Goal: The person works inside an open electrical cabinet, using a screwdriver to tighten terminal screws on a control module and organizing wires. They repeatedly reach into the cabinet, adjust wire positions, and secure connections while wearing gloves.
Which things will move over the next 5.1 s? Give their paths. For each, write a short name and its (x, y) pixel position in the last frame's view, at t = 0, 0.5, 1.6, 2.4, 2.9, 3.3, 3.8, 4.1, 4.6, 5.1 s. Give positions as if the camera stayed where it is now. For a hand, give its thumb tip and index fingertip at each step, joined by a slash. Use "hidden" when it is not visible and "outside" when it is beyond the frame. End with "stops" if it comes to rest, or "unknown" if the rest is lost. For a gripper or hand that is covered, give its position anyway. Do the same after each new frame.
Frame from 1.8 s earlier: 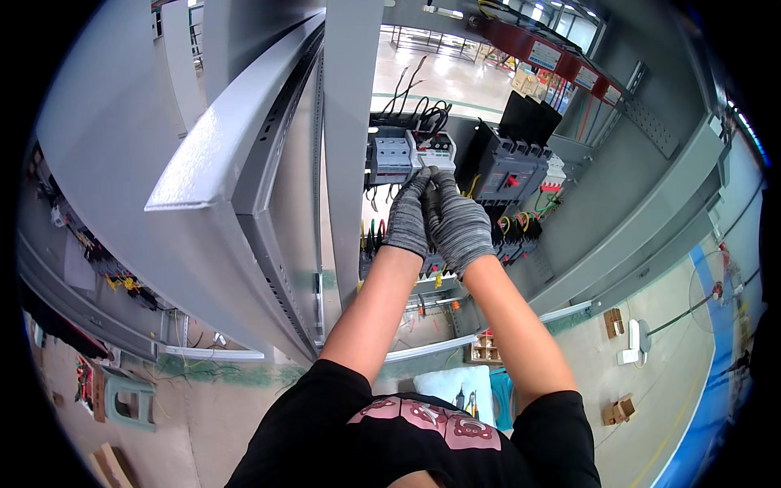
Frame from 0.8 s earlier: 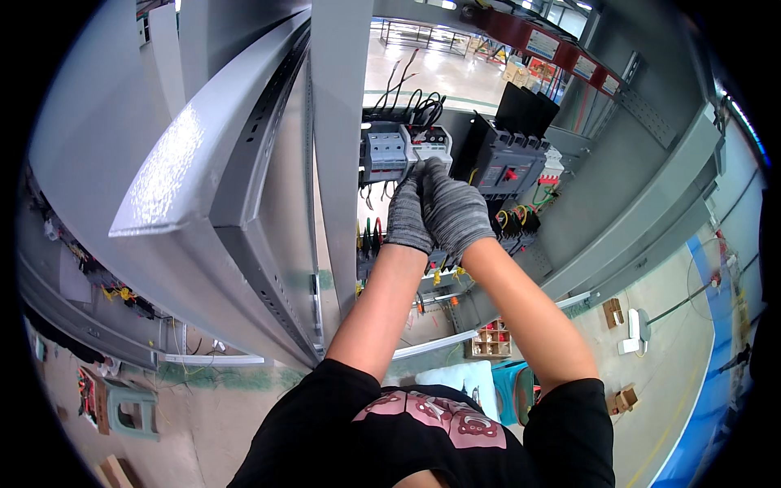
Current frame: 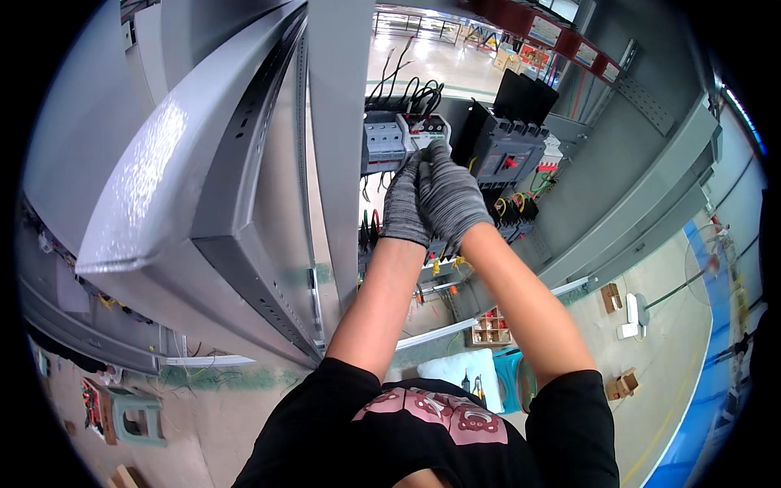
green-handled screwdriver: (422, 155) (432, 163) (463, 249) (460, 258) (458, 260) (476, 252) (444, 104) (428, 107) (437, 102) (446, 103)
bunch of looped black wires: (422, 99) (422, 99) (402, 98) (407, 97) (403, 96) (416, 97) stops
left hand: (419, 154)/(427, 150) (421, 159)/(429, 161) (390, 122)/(380, 115) (397, 115)/(383, 114) (398, 112)/(383, 107) (409, 109)/(399, 104) (394, 99)/(390, 95) (397, 108)/(389, 100) (400, 103)/(388, 98) (405, 104)/(391, 101)
right hand: (431, 165)/(438, 157) (434, 155)/(434, 158) (466, 254)/(456, 255) (464, 264)/(455, 263) (462, 266)/(456, 268) (467, 253)/(462, 251) (440, 107)/(438, 100) (417, 109)/(421, 97) (422, 110)/(422, 102) (427, 105)/(426, 103)

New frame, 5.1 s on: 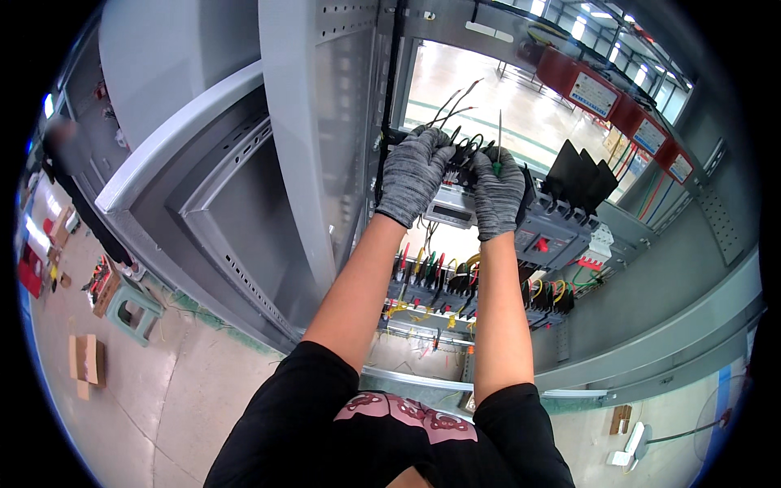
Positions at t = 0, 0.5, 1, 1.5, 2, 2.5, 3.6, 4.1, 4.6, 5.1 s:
green-handled screwdriver: (498, 160) (485, 157) (490, 157) (501, 159) (498, 214) (441, 326) (418, 477) (444, 458) stops
left hand: (450, 149)/(440, 142) (453, 146)/(445, 142) (446, 142)/(441, 142) (452, 136)/(448, 133) (447, 163)/(442, 156) (408, 266)/(409, 258) (383, 412)/(390, 409) (359, 412)/(359, 411) (353, 406)/(353, 405) (351, 407)/(353, 406)
right hand: (477, 156)/(478, 154) (468, 154)/(478, 149) (468, 154)/(472, 151) (481, 152)/(481, 149) (479, 203)/(477, 196) (432, 335)/(435, 322) (414, 474)/(415, 475) (426, 465)/(428, 465) (420, 466)/(423, 466) (423, 451)/(425, 451)

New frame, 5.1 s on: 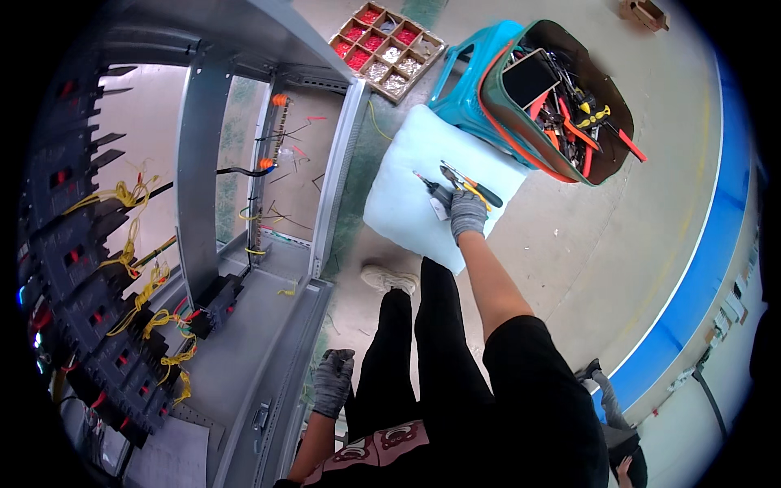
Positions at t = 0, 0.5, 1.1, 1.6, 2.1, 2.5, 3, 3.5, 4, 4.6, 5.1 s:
black electric screwdriver: (444, 198) (454, 215) (406, 353) (276, 469) (423, 410) (488, 345) (470, 328) (487, 240) outside hidden hidden
small white plastic cover: (439, 211) (439, 211) (439, 211) (439, 211) (439, 211) (439, 211) (437, 211) (434, 234) (215, 455) hidden hidden
left hand: (351, 361)/(350, 355) (351, 364)/(351, 357) (349, 371)/(348, 358) (248, 458)/(234, 421) (331, 382)/(321, 366) (403, 284)/(391, 262) (433, 224)/(431, 196) (433, 254)/(423, 207) (234, 452)/(167, 409) unknown
right hand: (458, 201)/(460, 196) (455, 233)/(465, 223) (421, 359)/(415, 343) (303, 466)/(280, 429) (409, 412)/(418, 404) (466, 357)/(473, 349) (451, 341)/(457, 336) (449, 257)/(464, 245) (248, 462)/(236, 448) unknown

